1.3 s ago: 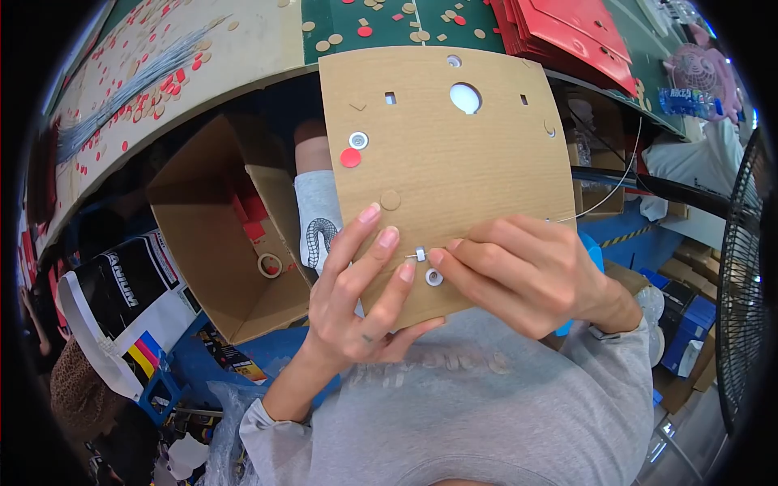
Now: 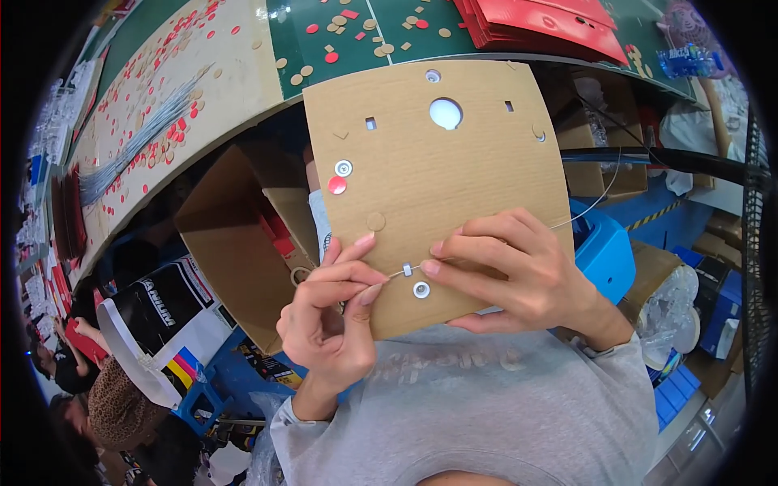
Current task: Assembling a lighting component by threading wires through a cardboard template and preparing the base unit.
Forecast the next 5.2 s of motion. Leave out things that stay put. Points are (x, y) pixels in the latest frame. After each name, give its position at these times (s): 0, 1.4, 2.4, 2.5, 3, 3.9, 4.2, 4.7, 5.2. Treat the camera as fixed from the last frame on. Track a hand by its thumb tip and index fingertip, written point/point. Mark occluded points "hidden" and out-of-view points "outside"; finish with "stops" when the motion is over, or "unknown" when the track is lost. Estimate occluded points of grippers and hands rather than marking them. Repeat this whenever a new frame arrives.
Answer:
cardboard template, brown back and red front: (435, 192) (435, 209) (427, 213) (428, 211) (431, 214) (433, 218) (441, 211) (430, 218) (432, 224)
thin silver wire tie: (559, 225) (551, 241) (572, 256) (572, 254) (579, 252) (580, 248) (579, 245) (600, 192) (547, 266)
clear plastic lamp with round white base: (446, 114) (395, 162) (389, 176) (388, 175) (392, 177) hidden hidden hidden (419, 188)
left hand: (369, 279)/(359, 285) (449, 269)/(477, 196) (452, 277)/(473, 186) (451, 275)/(470, 177) (457, 275)/(466, 172) (468, 275)/(472, 175) (469, 264)/(471, 146) (450, 161)/(445, 145) (359, 188)/(351, 193)
right hand: (462, 315)/(429, 268) (646, 55)/(633, 20) (547, 156)/(494, 138) (546, 158)/(494, 137) (540, 162)/(500, 148) (523, 178)/(500, 158) (520, 180)/(500, 151) (494, 229)/(477, 203) (449, 193)/(423, 166)

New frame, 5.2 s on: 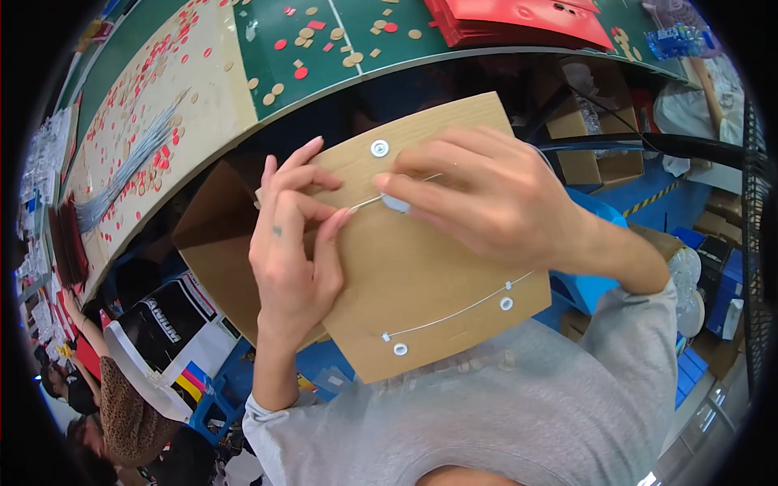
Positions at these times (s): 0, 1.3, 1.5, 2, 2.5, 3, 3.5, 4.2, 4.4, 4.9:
cardboard template, brown back and red front: (411, 237) (395, 245) (394, 243) (393, 239) (398, 240) (398, 242) (401, 246) (401, 243) stops
thin silver wire tie: (530, 273) (520, 261) (519, 258) (520, 253) (524, 252) (531, 248) (535, 239) (537, 236) (532, 247) (527, 247)
left hand: (338, 205)/(328, 213) (330, 227)/(276, 139) (327, 227)/(272, 140) (327, 225)/(281, 134) (335, 221)/(284, 132) (339, 224)/(294, 129) (342, 228)/(294, 131) (342, 225)/(298, 129) (342, 223)/(293, 131) (338, 226)/(287, 132)
right hand: (428, 204)/(396, 181) (428, 223)/(354, 205) (420, 228)/(349, 209) (418, 215)/(360, 201) (443, 222)/(378, 196) (440, 216)/(376, 204) (442, 219)/(369, 208) (448, 220)/(377, 205) (446, 216)/(376, 205) (424, 218)/(360, 204)

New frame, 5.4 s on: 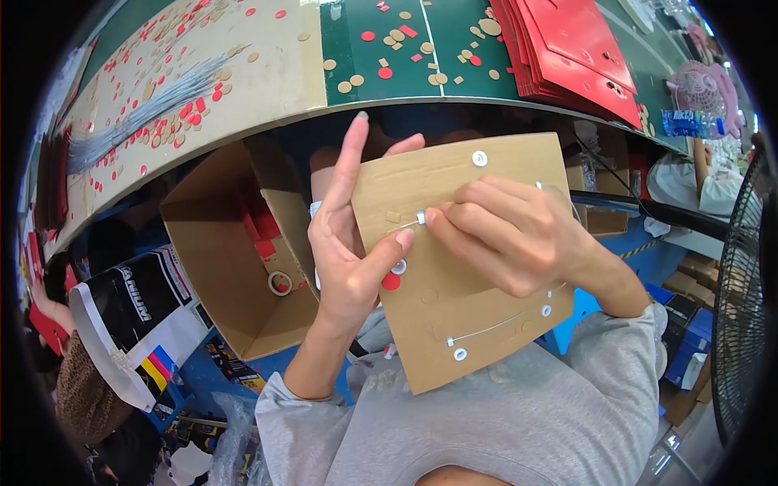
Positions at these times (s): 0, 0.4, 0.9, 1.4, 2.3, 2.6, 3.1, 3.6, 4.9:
cardboard template, brown back and red front: (464, 252) (467, 242) (460, 242) (469, 228) (471, 226) (466, 224) (471, 234) (435, 268) (455, 259)
thin silver wire tie: (564, 283) (582, 215) (563, 203) (539, 195) (522, 182) (522, 190) (517, 183) (494, 331) (462, 340)
clear plastic lamp with round white base: hidden hidden (471, 198) (450, 164) (453, 176) (447, 166) (454, 180) (477, 229) (507, 263)
left hand: (411, 235)/(367, 118) (409, 228)/(356, 117) (378, 215)/(376, 222) (301, 207)/(306, 203) (308, 260)/(328, 237) (322, 200)/(345, 199) (334, 224)/(351, 236) (347, 289)/(326, 250) (368, 182)/(371, 188)
right hand: (477, 248)/(440, 210) (467, 234)/(438, 201) (489, 277)/(497, 233) (519, 267)/(557, 224) (510, 250)/(524, 205) (525, 255)/(536, 223) (517, 276)/(549, 211) (439, 258)/(433, 180) (476, 185)/(463, 165)

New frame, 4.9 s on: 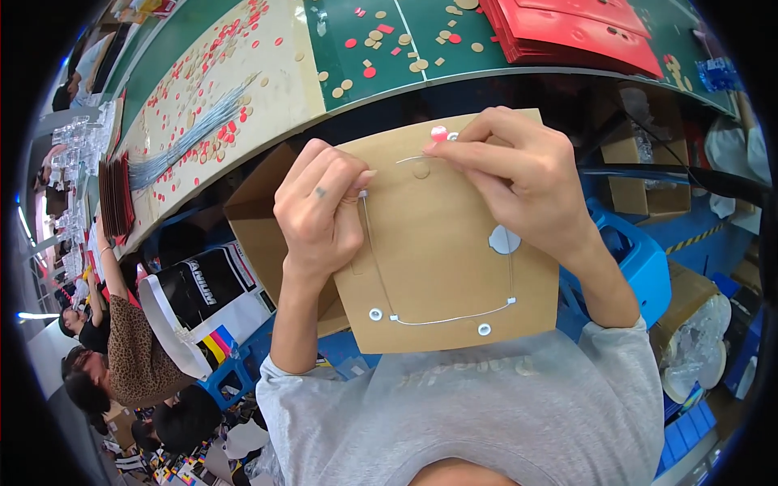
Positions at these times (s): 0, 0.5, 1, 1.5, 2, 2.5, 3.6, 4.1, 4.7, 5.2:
cardboard template, brown back and red front: (445, 237) (441, 236) (451, 234) (451, 231) (444, 232) (448, 236) (457, 224) (459, 226) (458, 228) (458, 238)
thin silver wire tie: (452, 318) (478, 313) (484, 319) (485, 319) (480, 327) (486, 326) (498, 307) (497, 307) (496, 309) (498, 320)
clear plastic lamp with round white base: (503, 239) (508, 228) (508, 238) (508, 236) (500, 241) (507, 238) hidden hidden (530, 231) (533, 239)
left hand: (361, 172)/(357, 177) (384, 182)/(390, 164) (412, 183)/(407, 160) (414, 183)/(418, 176) (398, 208)/(409, 187) (418, 212)/(420, 201) (413, 202)/(430, 166) (406, 199)/(423, 164) (410, 207)/(442, 157) (424, 220)/(450, 178)
right hand: (465, 161)/(434, 144) (480, 137)/(467, 122) (464, 169)/(453, 165) (452, 178)/(447, 167) (450, 183)/(451, 175) (445, 173)/(448, 166) (447, 169)/(460, 152) (453, 163)/(464, 149) (468, 174)/(458, 163) (462, 168)/(473, 137)

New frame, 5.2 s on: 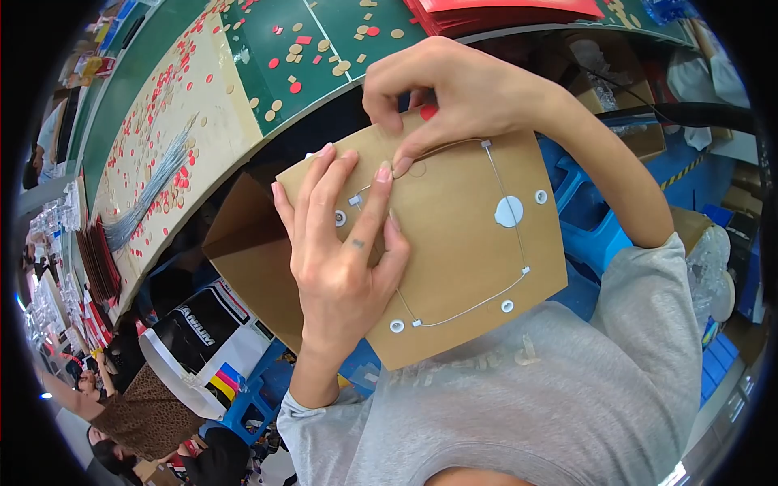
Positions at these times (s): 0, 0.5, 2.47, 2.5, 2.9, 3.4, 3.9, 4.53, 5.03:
cardboard template, brown back and red front: (432, 227) (437, 220) outside stops
clear plastic lamp with round white base: (508, 211) (506, 211) outside stops
clear plastic lamp with round white base: hidden hidden hidden hidden hidden hidden outside hidden (273, 409)
left hand: (377, 221)/(390, 172) (372, 226)/(383, 175) (371, 193)/(368, 182) (372, 192)/(368, 182) (358, 194)/(357, 183) (358, 195)/(359, 186) (363, 198)/(359, 192) (337, 201)/(336, 189) (275, 330)/(257, 317)
right hand: (403, 159)/(407, 124) (539, 84)/(511, 67) outside outside unknown

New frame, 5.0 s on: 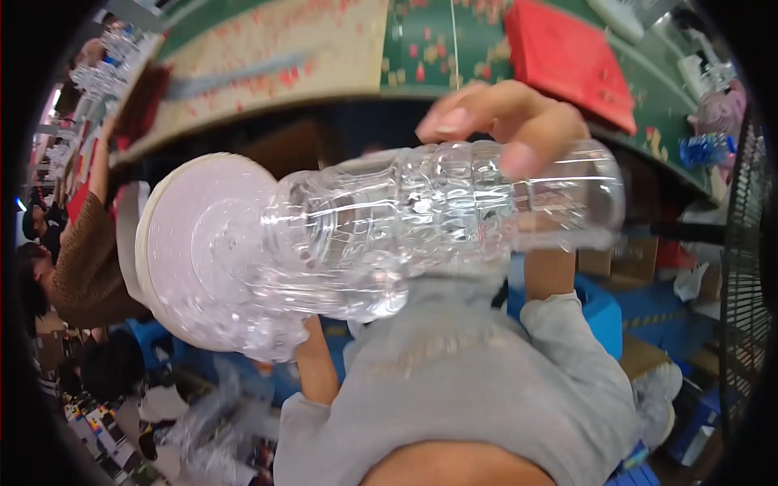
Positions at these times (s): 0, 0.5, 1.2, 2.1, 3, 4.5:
clear plastic lamp with round white base: (298, 243) (320, 250) (435, 185) (448, 187) (441, 192) (373, 175)
cardboard template, brown back and red front: (574, 61) (574, 61) (574, 61) (574, 61) (568, 58) (467, 192)
left hand: (264, 258)/(261, 234) (272, 265)/(265, 238) (349, 220)/(347, 184) (380, 227)/(373, 254) (377, 228)/(380, 255) (364, 228)/(378, 260)
right hand: (503, 219)/(503, 130) (444, 238)/(435, 211) (429, 267)/(418, 227) (456, 262)/(452, 215) (564, 92)/(558, 67) (530, 171)/(539, 142)

